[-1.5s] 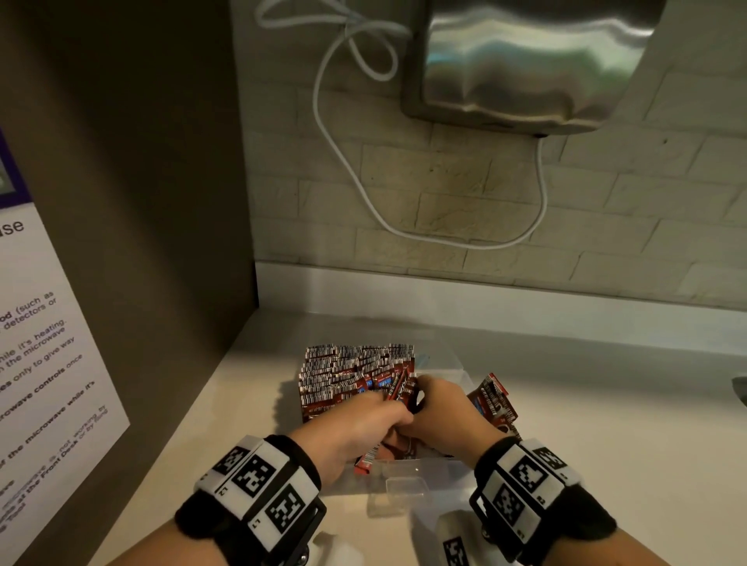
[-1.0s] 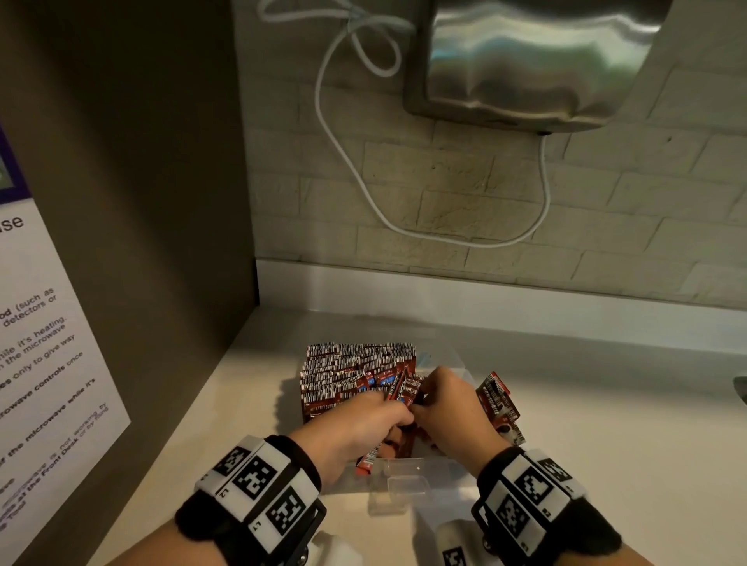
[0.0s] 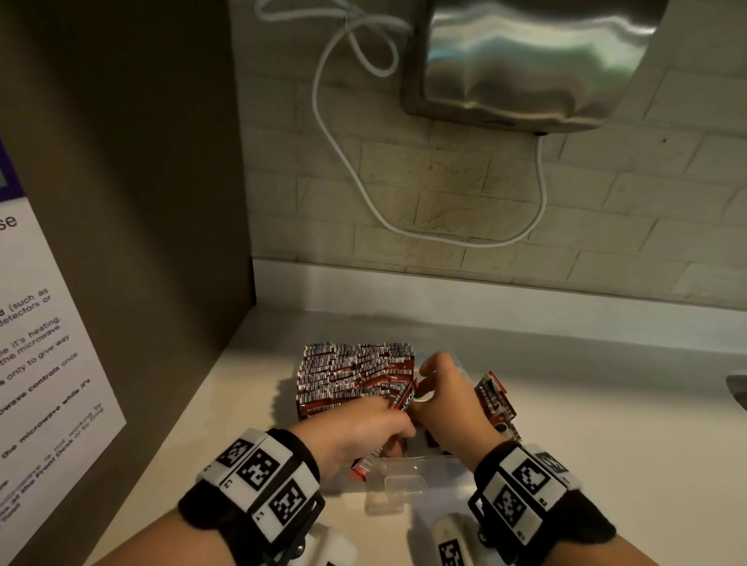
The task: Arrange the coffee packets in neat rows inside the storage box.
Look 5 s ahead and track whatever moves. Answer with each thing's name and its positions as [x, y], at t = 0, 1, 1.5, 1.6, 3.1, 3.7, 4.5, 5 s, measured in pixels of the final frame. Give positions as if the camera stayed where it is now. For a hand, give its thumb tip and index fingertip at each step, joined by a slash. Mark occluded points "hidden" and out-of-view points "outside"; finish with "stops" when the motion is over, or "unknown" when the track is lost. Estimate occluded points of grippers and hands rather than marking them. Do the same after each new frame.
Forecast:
red and black coffee packet: [383, 436] [382, 422] [382, 420] [382, 420] [333, 378] [301, 368] [362, 380] [386, 365]
red and black coffee packet: hidden hidden hidden hidden [406, 356] [395, 416] [398, 410] [398, 410]
left hand: [411, 427]/[412, 439] [403, 424]/[404, 428] [406, 420]/[407, 430] [406, 417]/[406, 426] [389, 400]/[381, 388] [300, 330]/[313, 327] [373, 359]/[376, 349] [359, 361]/[356, 347]
right hand: [404, 400]/[419, 373] [396, 411]/[394, 406] [401, 409]/[399, 409] [403, 406]/[405, 405] [422, 331]/[431, 307] [410, 379]/[410, 378] [391, 324]/[389, 343] [425, 365]/[431, 355]

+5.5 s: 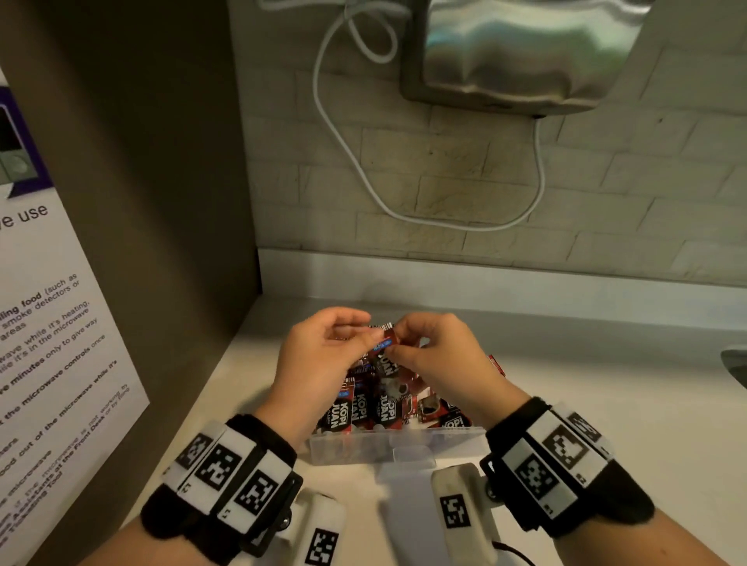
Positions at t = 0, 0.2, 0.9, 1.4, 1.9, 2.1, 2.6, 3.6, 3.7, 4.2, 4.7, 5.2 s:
red and black coffee packet: [384, 356] [377, 385] [391, 407] hidden hidden hidden hidden hidden hidden hidden hidden hidden
bunch of coffee packets: [453, 411] [453, 411] [460, 397] [480, 396] [476, 403] [471, 402] [495, 343] [422, 351] [423, 346] [405, 329] [370, 326] [371, 341]
red and black coffee packet: hidden hidden hidden hidden hidden hidden hidden [431, 359] [440, 355] [473, 335] [454, 354] [455, 353]
left hand: [381, 329]/[374, 317] [339, 345]/[331, 311] [374, 364]/[364, 298] [484, 335]/[460, 358] [487, 328]/[475, 362] [476, 317]/[467, 358] [448, 325]/[448, 331] [448, 369]/[440, 358] [449, 370]/[440, 355] [382, 335]/[395, 346] [361, 342]/[378, 363] [371, 360]/[391, 367]
right hand: [388, 349]/[391, 353] [386, 363]/[392, 367] [463, 400]/[463, 337] [463, 411]/[467, 391] [466, 399]/[459, 382] [453, 392]/[450, 377] [514, 339]/[503, 318] [424, 342]/[433, 340] [438, 331]/[442, 335] [482, 309]/[478, 309] [455, 340]/[460, 339] [454, 332]/[461, 320]

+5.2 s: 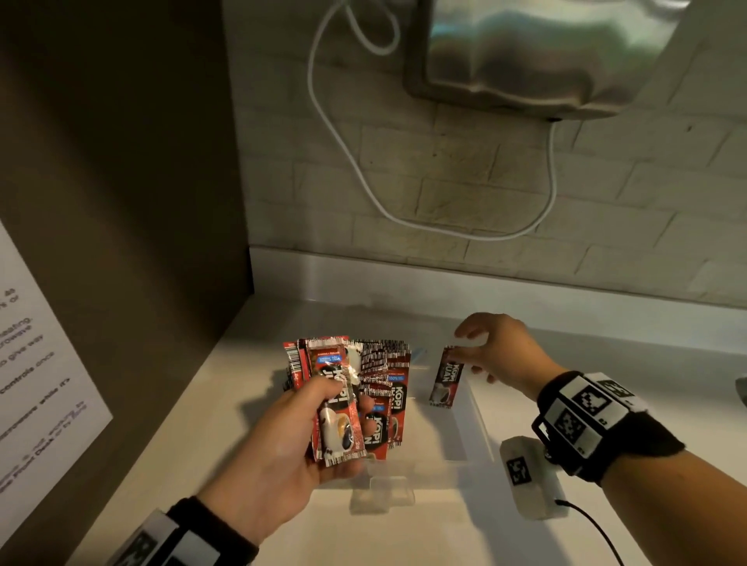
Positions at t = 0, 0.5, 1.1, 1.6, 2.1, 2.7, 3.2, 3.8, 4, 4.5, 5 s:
bunch of coffee packets: [328, 399] [351, 402] [331, 409] [348, 422] [347, 418] [320, 390] [357, 411] [289, 390] [288, 394] [298, 400] [347, 407]
red and black coffee packet: hidden [397, 439] [479, 409] [464, 414] [462, 396] [462, 396] hidden hidden hidden hidden hidden
red and black coffee packet: hidden hidden hidden hidden hidden [388, 407] [419, 439] [451, 384] [451, 386] [449, 388] [454, 418]
left hand: [351, 385]/[372, 394] [419, 414]/[399, 381] [353, 390]/[368, 399] [366, 418]/[380, 407] [365, 422]/[376, 405] [372, 423]/[365, 398] [410, 432]/[394, 404] [302, 378]/[323, 374] [300, 381]/[322, 380] [316, 396]/[333, 387] [389, 423]/[384, 406]
right hand: [448, 351]/[456, 338] [396, 369]/[397, 370] [480, 341]/[476, 340] [462, 362]/[468, 357] [458, 353]/[464, 328] [412, 444]/[428, 440] [416, 402]/[424, 400] [463, 361]/[466, 361] [459, 365]/[460, 363] [464, 360]/[463, 353] [396, 352]/[400, 321]

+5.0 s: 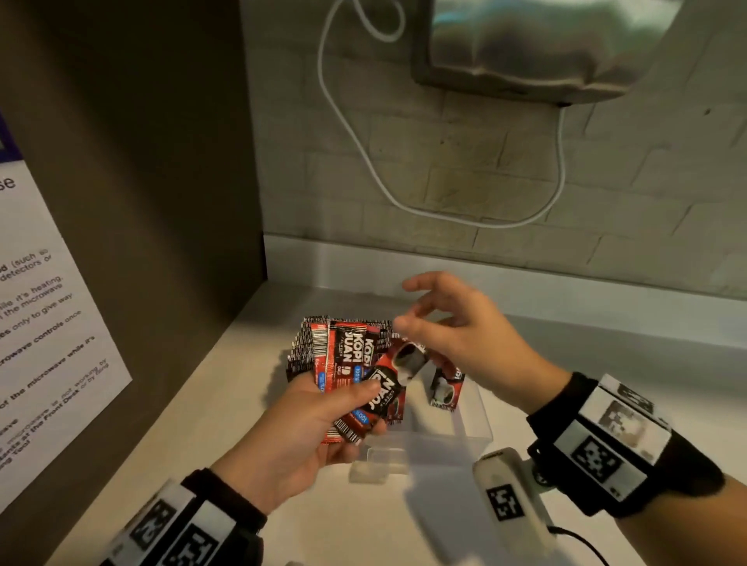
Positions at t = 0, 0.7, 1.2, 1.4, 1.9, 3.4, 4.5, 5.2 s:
bunch of coffee packets: [344, 373] [355, 348] [355, 346] [358, 347] [360, 354] [354, 352] [366, 373] [373, 375]
red and black coffee packet: [381, 389] [409, 373] [452, 372] [454, 373] [453, 369] [452, 387] hidden hidden
red and black coffee packet: hidden hidden hidden hidden hidden [444, 342] [453, 380] [455, 396]
left hand: [382, 388]/[381, 376] [396, 357]/[398, 352] [373, 350]/[391, 351] [374, 350]/[392, 351] [376, 358]/[392, 360] [404, 358]/[400, 355] [386, 370]/[397, 364] [403, 385]/[402, 372]
right hand: [391, 323]/[398, 296] [410, 347]/[413, 341] [466, 349]/[470, 347] [470, 353]/[469, 353] [469, 345]/[463, 341] [468, 325]/[467, 321] [470, 347]/[461, 343] [441, 308]/[453, 296]

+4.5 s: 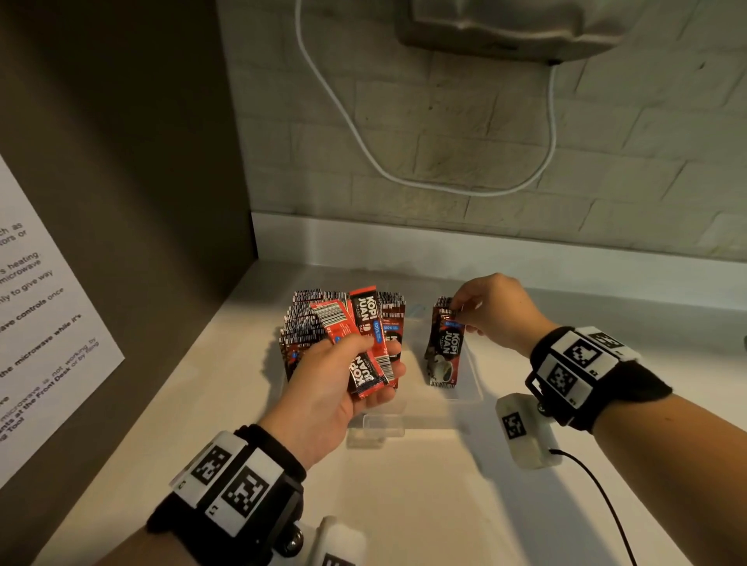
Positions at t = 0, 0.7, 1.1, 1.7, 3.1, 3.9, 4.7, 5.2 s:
red and black coffee packet: hidden [393, 333] [414, 331] [428, 313] [448, 367] hidden hidden hidden
red and black coffee packet: hidden hidden hidden hidden [424, 333] [465, 361] [453, 364] [455, 344]
left hand: [378, 338]/[389, 331] [396, 352]/[394, 340] [391, 338]/[403, 334] [400, 347]/[388, 329] [400, 346]/[412, 338] [444, 331]/[438, 313] [444, 279]/[472, 318] [444, 289]/[475, 330]
right hand: [462, 315]/[453, 312] [432, 276]/[443, 264] [436, 324]/[433, 316] [455, 298]/[462, 289] [430, 326]/[437, 319] [471, 360]/[465, 350] [449, 383]/[468, 343] [441, 363]/[444, 353]

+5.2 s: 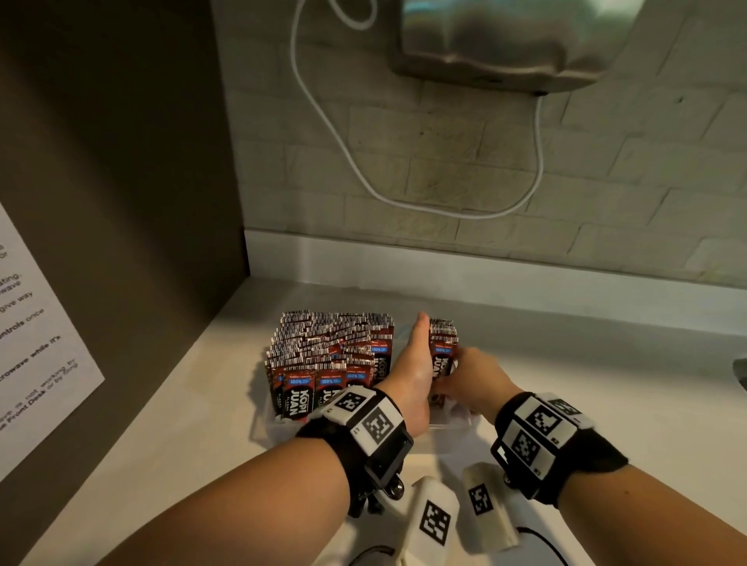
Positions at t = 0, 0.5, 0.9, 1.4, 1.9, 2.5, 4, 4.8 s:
small bunch of coffee packets: hidden hidden hidden hidden hidden hidden [339, 390] [446, 354]
left hand: [432, 311]/[464, 353] [438, 311]/[441, 341] [438, 312]/[453, 343] [442, 309]/[446, 333] [440, 314]/[449, 340] [433, 300]/[427, 314] [321, 376]/[329, 340] [363, 353]/[383, 331]
right hand: [429, 387]/[433, 375] [428, 379]/[431, 364] [429, 384]/[432, 365] [432, 400]/[436, 375] [436, 377]/[439, 374] [450, 337]/[487, 314] [323, 381]/[329, 370] [451, 333]/[460, 326]

